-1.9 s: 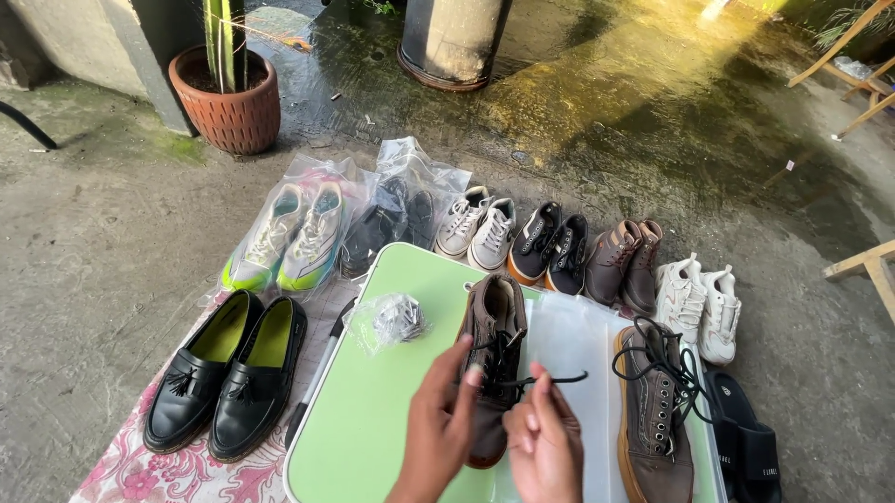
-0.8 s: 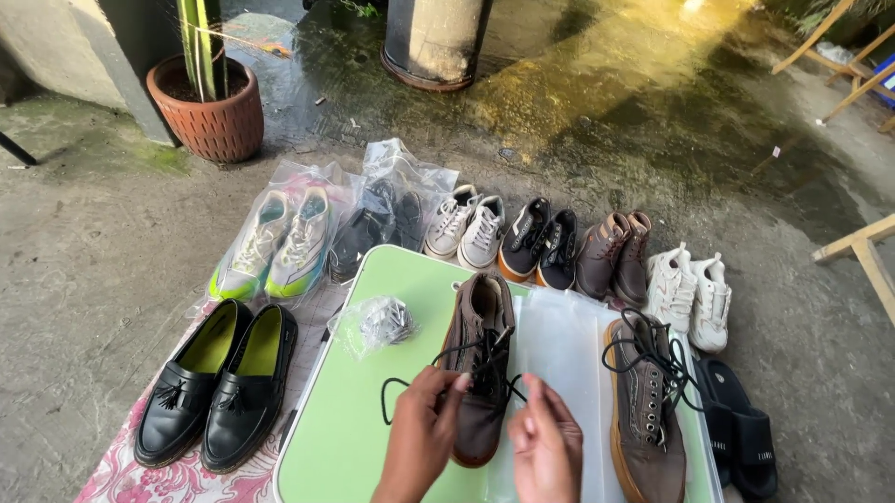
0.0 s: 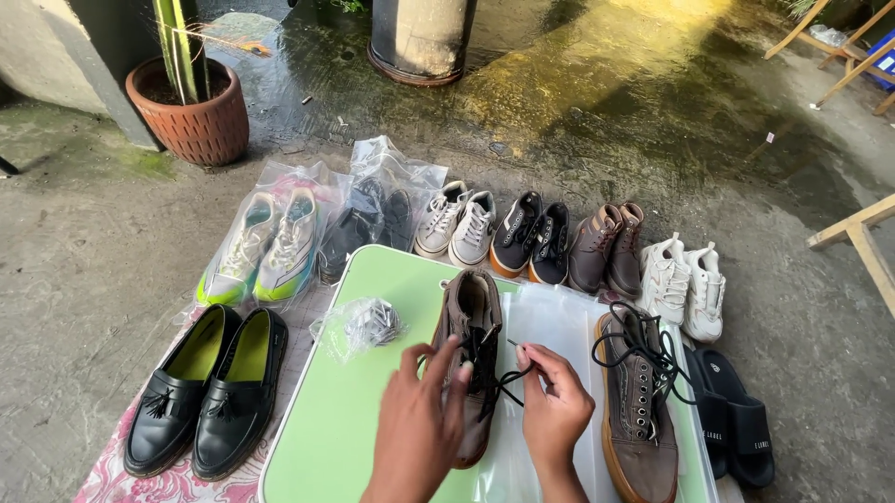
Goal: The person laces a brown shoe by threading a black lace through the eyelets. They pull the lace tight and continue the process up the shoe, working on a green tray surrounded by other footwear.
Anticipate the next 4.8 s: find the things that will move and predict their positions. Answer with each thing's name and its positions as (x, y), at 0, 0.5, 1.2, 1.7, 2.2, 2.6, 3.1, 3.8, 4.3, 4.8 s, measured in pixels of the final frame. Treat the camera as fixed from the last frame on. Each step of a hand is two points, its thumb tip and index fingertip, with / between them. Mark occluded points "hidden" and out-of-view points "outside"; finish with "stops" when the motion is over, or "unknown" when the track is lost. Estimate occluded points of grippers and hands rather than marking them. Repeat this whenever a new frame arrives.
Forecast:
black shoelace: (496, 374) (491, 367) (485, 355) (480, 350) (469, 343) (471, 344) (464, 335) (483, 342) (480, 348) (476, 354)
left hand: (468, 370)/(459, 338) (480, 329)/(489, 330) (486, 317)/(478, 332) (464, 311)/(467, 313) (454, 315)/(455, 311) (464, 314)/(460, 299) (433, 309)/(430, 313) (480, 329)/(471, 331) (481, 333)/(471, 335) (467, 321)/(448, 340)
right hand: (519, 358)/(526, 350) (506, 346)/(511, 342) (492, 340)/(493, 311) (510, 333)/(495, 305) (481, 321)/(471, 328) (485, 327)/(474, 328) (491, 332)/(481, 334) (516, 331)/(502, 319) (506, 334)/(497, 324) (498, 337)/(496, 333)

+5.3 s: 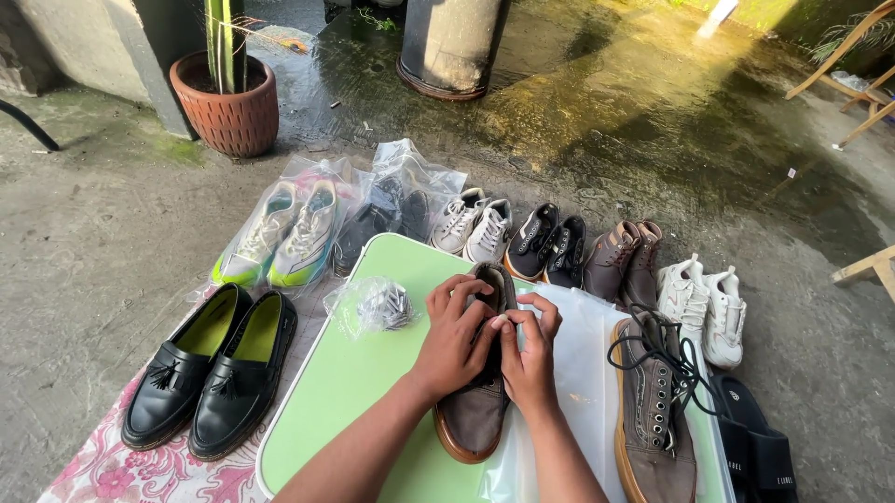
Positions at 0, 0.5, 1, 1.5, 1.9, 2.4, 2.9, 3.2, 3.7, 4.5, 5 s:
black shoelace: (489, 349) (489, 348) (484, 334) (483, 325) (491, 341) (485, 335) (485, 329) (485, 329) (489, 338) (490, 334) (485, 327)
left hand: (501, 318)/(493, 320) (499, 316)/(489, 310) (470, 306)/(464, 316) (420, 293)/(434, 302) (500, 319)/(495, 318) (455, 287)/(457, 290) (459, 301)/(465, 304) (456, 292)/(458, 292) (475, 314)/(476, 318) (495, 313)/(491, 293) (468, 301)/(471, 310)

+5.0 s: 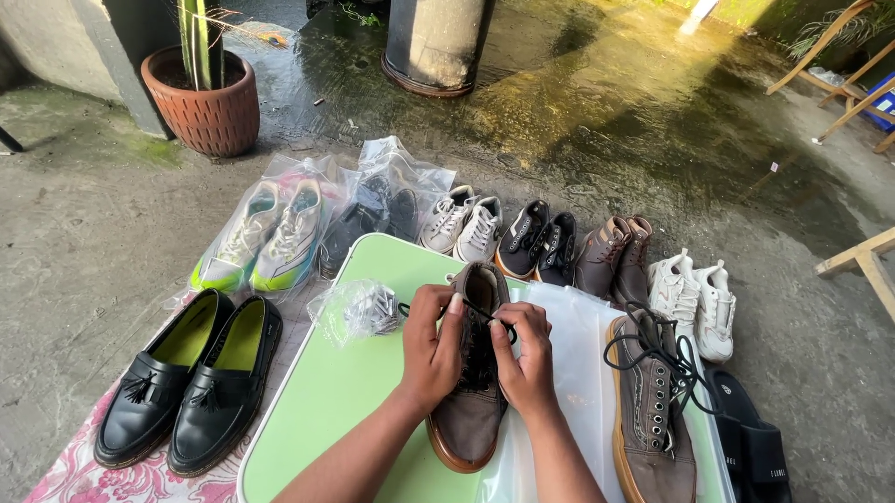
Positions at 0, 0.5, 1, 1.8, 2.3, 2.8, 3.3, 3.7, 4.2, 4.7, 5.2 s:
black shoelace: (477, 330) (486, 349) (478, 330) (482, 335) (486, 329) (483, 329) (494, 330) (486, 350) (497, 340) (529, 314) (507, 342)
left hand: (459, 304)/(462, 313) (496, 322)/(493, 321) (457, 305)/(459, 300) (478, 311)/(480, 295) (477, 301)/(476, 315) (475, 298)/(474, 311) (488, 345)/(489, 322) (475, 323)/(477, 323) (479, 306)/(498, 300) (570, 298)/(565, 311) outside/(697, 438)
right hand: (497, 326)/(493, 323) (504, 329)/(491, 332) (499, 325)/(491, 331) (493, 328)/(492, 319) (484, 328)/(495, 323) (491, 327)/(495, 324) (514, 316)/(510, 305) (484, 350)/(502, 361) (528, 330)/(519, 344) (494, 376)/(491, 372) (477, 366)/(477, 361)

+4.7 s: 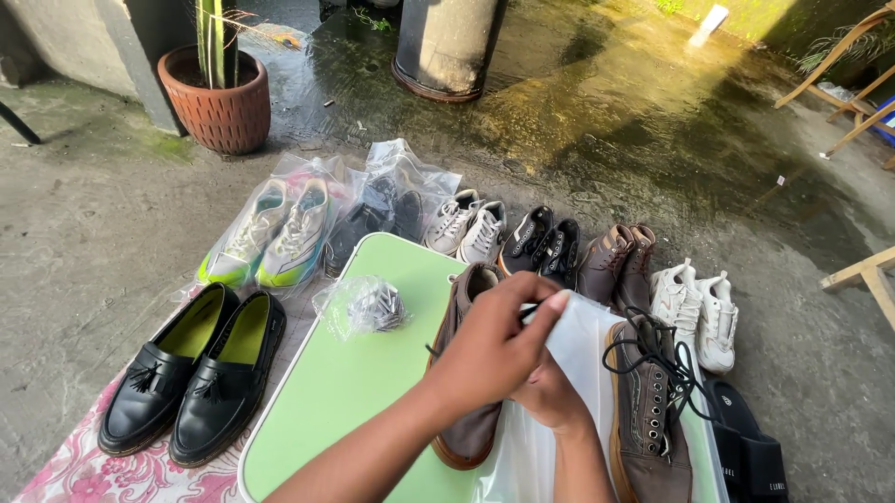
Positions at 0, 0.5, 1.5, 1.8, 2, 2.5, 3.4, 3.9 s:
black shoelace: (526, 314) (504, 341) (488, 334) (477, 336) (475, 333) (472, 330) (493, 331) (510, 336)
left hand: (566, 298)/(561, 311) outside/(686, 436) (419, 287)/(440, 307) (391, 270)/(439, 322) (403, 257)/(439, 315) (468, 301)/(462, 283) (430, 330)/(442, 307) (498, 327)/(486, 323)
right hand: (491, 376)/(488, 372) (475, 365)/(475, 361) (577, 357)/(558, 332) (501, 364)/(493, 349) (496, 346)/(503, 337) (486, 332)/(484, 329) (576, 315)/(563, 328) (531, 336)/(525, 346)

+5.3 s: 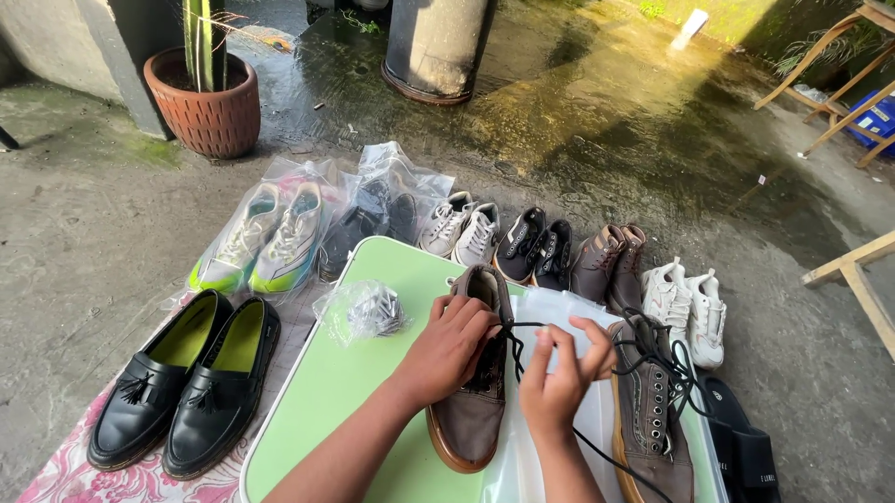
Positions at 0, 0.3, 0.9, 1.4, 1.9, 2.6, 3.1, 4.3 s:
black shoelace: (509, 334) (515, 336) (498, 344) (485, 339) (479, 343) (488, 346) (482, 344) (489, 347)
left hand: (497, 333)/(493, 330) (489, 341)/(505, 330) (484, 327)/(491, 312) (468, 324)/(466, 320) (478, 325)/(474, 318) (476, 337)/(475, 328) (475, 312)/(486, 305) (482, 321)/(484, 323)
right hand: (546, 336)/(539, 334) (522, 341)/(533, 316) (515, 349)/(508, 333) (503, 341)/(490, 311) (499, 329)/(488, 333) (498, 315)/(484, 303) (499, 307)/(494, 314) (510, 323)/(505, 318)

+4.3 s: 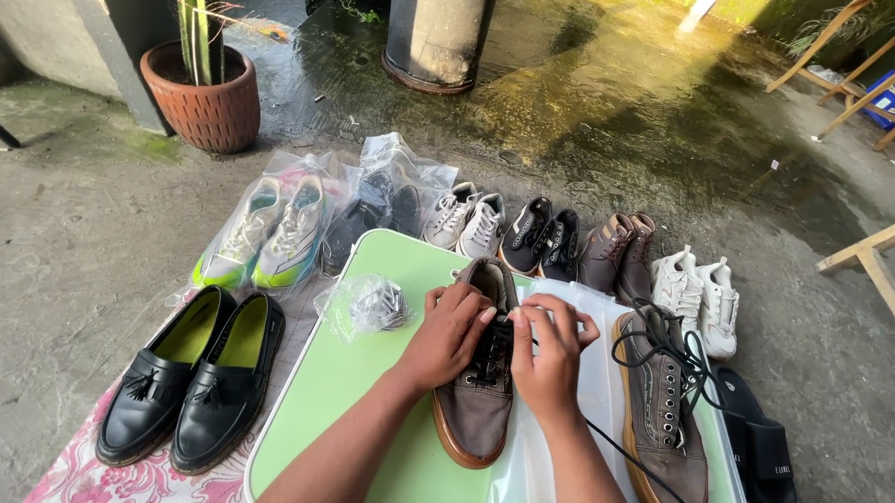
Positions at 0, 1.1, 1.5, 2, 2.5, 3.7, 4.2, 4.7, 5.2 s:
black shoelace: (495, 341) (486, 345) (489, 337) (491, 334) (489, 340) (484, 323) (492, 328) (487, 333) (490, 337)
left hand: (487, 314)/(490, 316) (497, 320)/(491, 303) (487, 308)/(477, 319) (490, 313)/(487, 317) (490, 313)/(488, 315) (455, 296)/(454, 310) (487, 311)/(478, 313) (482, 308)/(472, 313) (487, 313)/(484, 314)
right hand: (517, 316)/(512, 311) (498, 323)/(504, 339) (497, 321)/(501, 325) (509, 314)/(518, 297) (506, 310)/(512, 297) (497, 319)/(505, 323) (499, 322)/(512, 328) (489, 322)/(489, 324) (498, 317)/(493, 304)

